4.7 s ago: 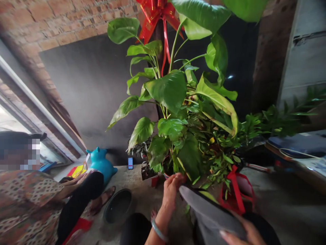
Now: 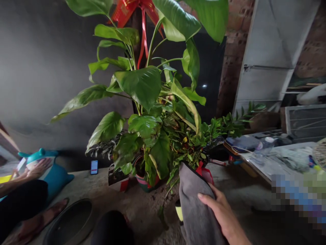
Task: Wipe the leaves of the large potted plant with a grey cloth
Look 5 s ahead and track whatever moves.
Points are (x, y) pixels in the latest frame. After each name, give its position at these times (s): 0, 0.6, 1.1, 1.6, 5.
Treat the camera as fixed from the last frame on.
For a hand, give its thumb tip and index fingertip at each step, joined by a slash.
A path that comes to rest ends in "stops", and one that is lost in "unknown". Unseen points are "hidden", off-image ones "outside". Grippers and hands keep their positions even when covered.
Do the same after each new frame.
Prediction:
grey cloth with yellow underside: (200, 208) (184, 206) (181, 213) (187, 193) (146, 212)
right hand: (201, 193)/(198, 185) (188, 188)/(188, 176) (188, 198)/(187, 185) (188, 183)/(189, 171) (152, 195)/(153, 192)

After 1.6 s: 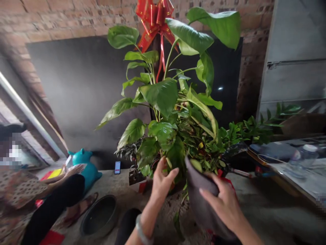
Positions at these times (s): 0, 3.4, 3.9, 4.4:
grey cloth with yellow underside: (206, 199) (166, 211) (176, 202) (190, 190)
left hand: (173, 167)/(167, 158) (160, 174)/(160, 168) (151, 171)/(154, 169) (147, 165)/(147, 167)
right hand: (207, 188)/(207, 176) (171, 196)/(171, 194) unknown

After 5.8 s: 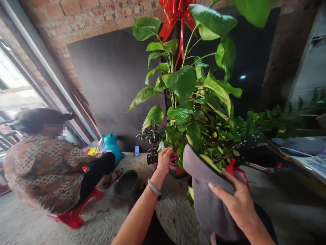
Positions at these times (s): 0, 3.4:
grey cloth with yellow underside: (210, 194) (217, 192)
left hand: (174, 148)/(172, 151) (200, 168)/(206, 173)
right hand: (212, 181)/(212, 173) (228, 190)/(221, 177)

